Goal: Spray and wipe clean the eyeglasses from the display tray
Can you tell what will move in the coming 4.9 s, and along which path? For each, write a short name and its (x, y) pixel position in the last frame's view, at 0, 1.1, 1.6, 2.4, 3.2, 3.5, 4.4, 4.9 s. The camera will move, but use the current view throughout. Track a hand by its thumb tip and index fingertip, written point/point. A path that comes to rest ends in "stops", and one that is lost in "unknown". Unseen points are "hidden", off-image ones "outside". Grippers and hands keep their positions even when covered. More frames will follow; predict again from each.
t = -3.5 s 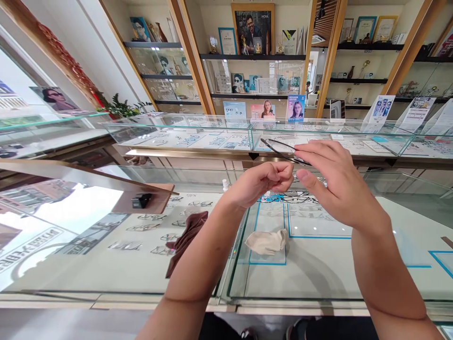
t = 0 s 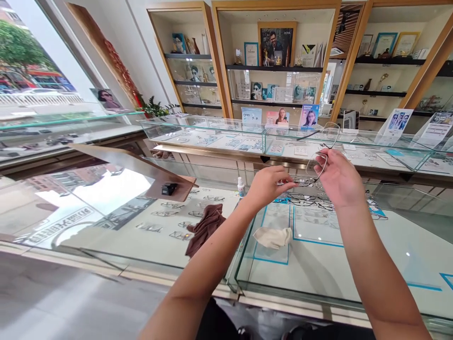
thin metal-framed eyeglasses: (323, 151) (317, 180) (300, 185) (291, 196) (295, 188) (298, 187) (302, 184) (302, 185)
small white spray bottle: (241, 188) (239, 184) (263, 186) (276, 196) (280, 198) (251, 178) (247, 186) (247, 186)
left hand: (298, 184)/(290, 184) (245, 186)/(240, 184) (256, 167)/(265, 190) (279, 182)/(273, 203) (283, 190)/(276, 205) (257, 182)/(255, 180) (282, 222)/(267, 222) (282, 241)/(275, 236)
right hand: (329, 149)/(330, 151) (320, 180)/(319, 183) (299, 189)/(300, 192) (286, 199)/(289, 204) (297, 189)/(298, 195) (298, 189)/(301, 193) (302, 184)/(304, 189) (302, 184)/(304, 189)

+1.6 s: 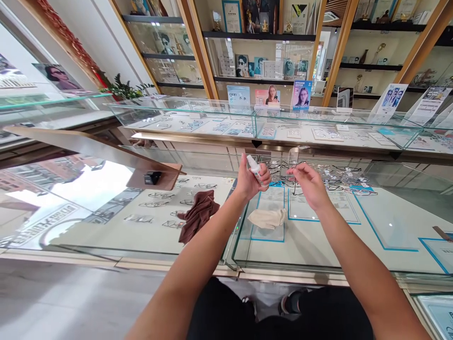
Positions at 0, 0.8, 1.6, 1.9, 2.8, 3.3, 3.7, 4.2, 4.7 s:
thin metal-framed eyeglasses: (293, 166) (284, 177) (289, 169) (292, 168) (296, 165) (295, 165) (294, 166) stops
small white spray bottle: (255, 168) (268, 177) (273, 179) (242, 161) (238, 170) stops
cream cleaning cloth: (266, 218) (266, 218) (266, 218) (266, 218) (267, 218) (267, 219) (274, 197) (273, 195) (273, 188)
left hand: (247, 149)/(258, 173) (271, 164)/(267, 186) (276, 172)/(270, 188) (249, 167)/(247, 164) (277, 203)/(262, 204) (277, 222)/(271, 217) (274, 190)/(268, 190) (282, 181)/(275, 184) (279, 171)/(271, 173)
right hand: (292, 169)/(293, 173) (280, 180)/(283, 186) (290, 170)/(291, 176) (291, 169)/(294, 175) (295, 165)/(298, 170) (295, 164)/(297, 170) (294, 166)/(296, 171) stops

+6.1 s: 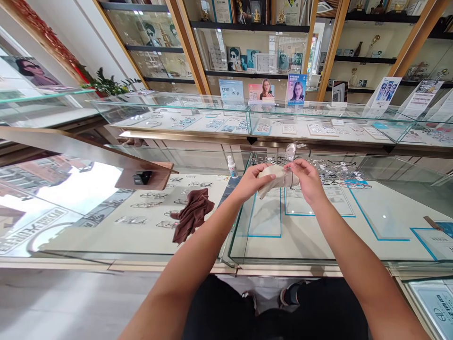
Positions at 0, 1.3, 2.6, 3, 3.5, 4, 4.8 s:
cream cleaning cloth: (272, 178) (285, 193) (279, 185) (281, 188) (280, 186) (285, 191) (284, 189)
left hand: (277, 176)/(271, 176) (291, 188)/(288, 183) (284, 173)/(278, 168) (284, 176)/(277, 171) (284, 177)/(277, 171) (291, 185)/(291, 178) (292, 187)/(290, 184)

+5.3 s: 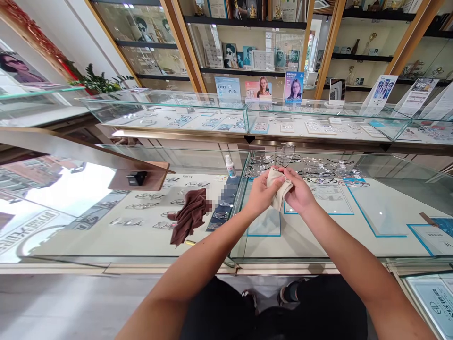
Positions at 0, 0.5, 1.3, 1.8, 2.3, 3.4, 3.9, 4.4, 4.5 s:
thin metal-framed eyeglasses: (282, 163) (284, 163) (299, 108) (292, 121) (297, 124) (277, 128) (278, 119) stops
cream cleaning cloth: (279, 188) (283, 187) (296, 148) (288, 152) (273, 137) (264, 137) (271, 135) (271, 139) (272, 140)
left hand: (287, 177)/(284, 175) (281, 173)/(285, 178) (302, 129)/(303, 135) (287, 125)/(285, 148) (261, 107)/(272, 132) (265, 110)/(270, 125) (281, 123)/(274, 118) (285, 126)/(275, 128) (285, 126)/(275, 129)
right hand: (283, 168)/(282, 172) (287, 168)/(287, 173) (301, 109)/(297, 120) (289, 123)/(292, 134) (298, 125)/(294, 129) (276, 140)/(280, 149) (277, 136)/(280, 143) (276, 138)/(275, 143) (275, 141)/(275, 147)

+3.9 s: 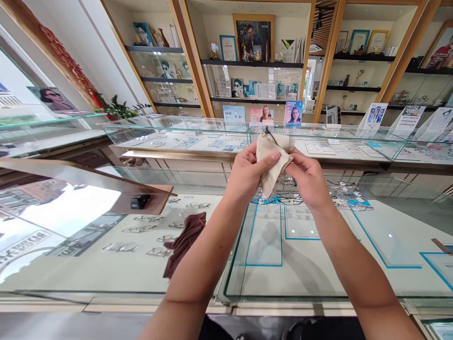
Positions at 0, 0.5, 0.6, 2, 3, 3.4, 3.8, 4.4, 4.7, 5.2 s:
thin metal-framed eyeglasses: (279, 147) (278, 149) (278, 149) (277, 148) (288, 156) (271, 165) (268, 168) (288, 169) (293, 168) (281, 145)
cream cleaning cloth: (273, 162) (273, 165) (273, 167) (273, 168) (259, 158) (264, 158) (254, 154) (262, 168) (258, 168) (231, 153)
left hand: (282, 152)/(275, 147) (285, 155)/(276, 155) (285, 155)/(276, 156) (279, 151)/(277, 155) (247, 142)/(259, 132) (253, 142)/(266, 132) (235, 131)/(251, 126) (293, 175)/(283, 146) (289, 178)/(277, 153) (268, 149)/(245, 128)
right hand: (278, 162)/(280, 169) (277, 166)/(276, 170) (276, 169)/(276, 173) (277, 170)/(277, 174) (298, 146)/(297, 157) (270, 175)/(267, 178) (271, 181)/(270, 188) (303, 173)/(304, 182) (310, 158)/(304, 173) (305, 160)/(313, 139)

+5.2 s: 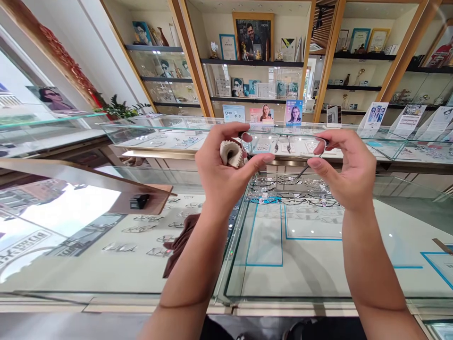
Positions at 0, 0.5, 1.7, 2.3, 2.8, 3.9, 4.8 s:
thin metal-framed eyeglasses: (282, 144) (290, 136) (281, 133) (284, 129) (284, 132) (283, 135) (287, 137)
cream cleaning cloth: (231, 153) (228, 154) (229, 156) (229, 148) (233, 148) (236, 157) (237, 161)
left hand: (268, 149)/(245, 127) (265, 143)/(246, 123) (266, 148)/(240, 115) (259, 140)/(246, 116) (264, 143)/(248, 117) (275, 151)/(243, 129) (279, 158)/(245, 127)
right hand: (306, 159)/(314, 138) (315, 155)/(325, 124) (306, 146)/(316, 124) (311, 145)/(320, 123) (310, 147)/(318, 119) (304, 147)/(317, 123) (299, 152)/(324, 123)

